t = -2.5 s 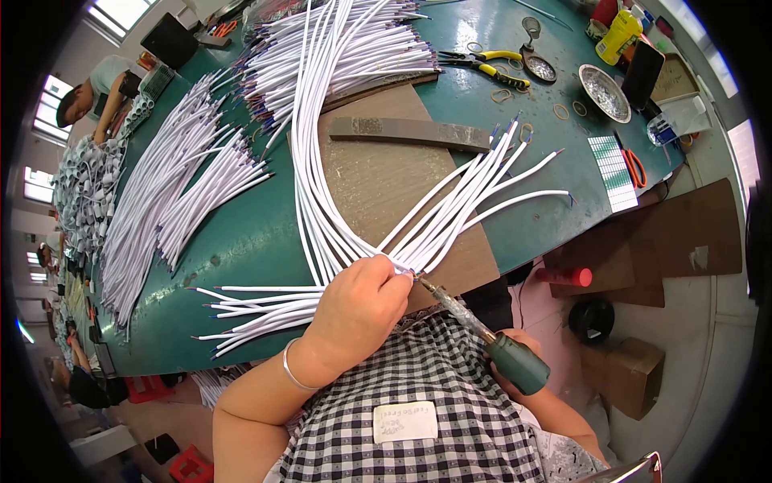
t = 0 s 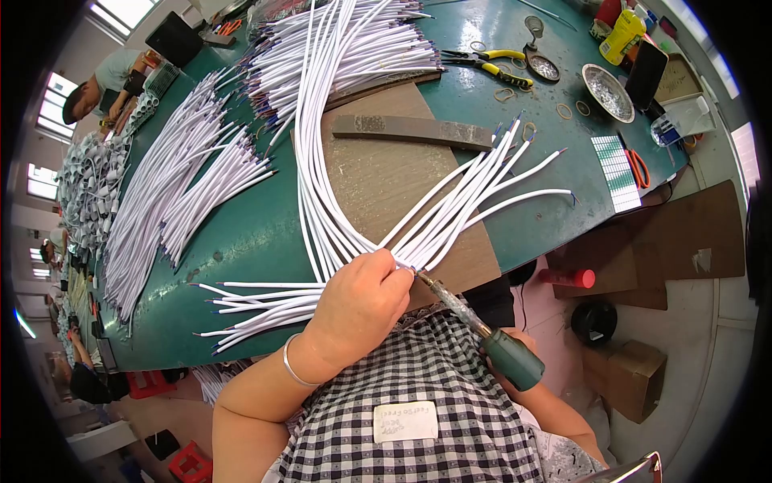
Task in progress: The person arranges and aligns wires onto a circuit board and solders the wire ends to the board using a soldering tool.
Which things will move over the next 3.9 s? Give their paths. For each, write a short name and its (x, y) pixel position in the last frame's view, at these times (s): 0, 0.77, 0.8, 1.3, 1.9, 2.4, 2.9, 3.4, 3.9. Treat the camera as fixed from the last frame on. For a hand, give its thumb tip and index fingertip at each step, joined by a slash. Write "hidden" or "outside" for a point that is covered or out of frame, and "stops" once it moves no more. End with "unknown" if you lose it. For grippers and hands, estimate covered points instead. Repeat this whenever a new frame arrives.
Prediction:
green soldering gun: (497, 345) (497, 345) (497, 345) (498, 346) (537, 327) (638, 147) (571, 88) (560, 100) (560, 100)
bunch of short white wires: (289, 304) (289, 304) (289, 304) (289, 304) (289, 304) (291, 304) (289, 300) (267, 301) (303, 302)
left hand: (400, 289)/(399, 285) (402, 287)/(399, 284) (403, 286)/(400, 284) (404, 286)/(400, 282) (401, 289)/(400, 286) (399, 286)/(399, 283) (402, 282)/(407, 270) (366, 315)/(373, 281) (297, 317)/(304, 290)
right hand: (482, 357)/(486, 351) (483, 357)/(485, 351) (483, 357)/(486, 351) (485, 360)/(486, 353) (515, 336)/(511, 322) (634, 168)/(616, 154) (586, 79)/(564, 78) (532, 177)/(532, 145) (461, 232)/(413, 207)

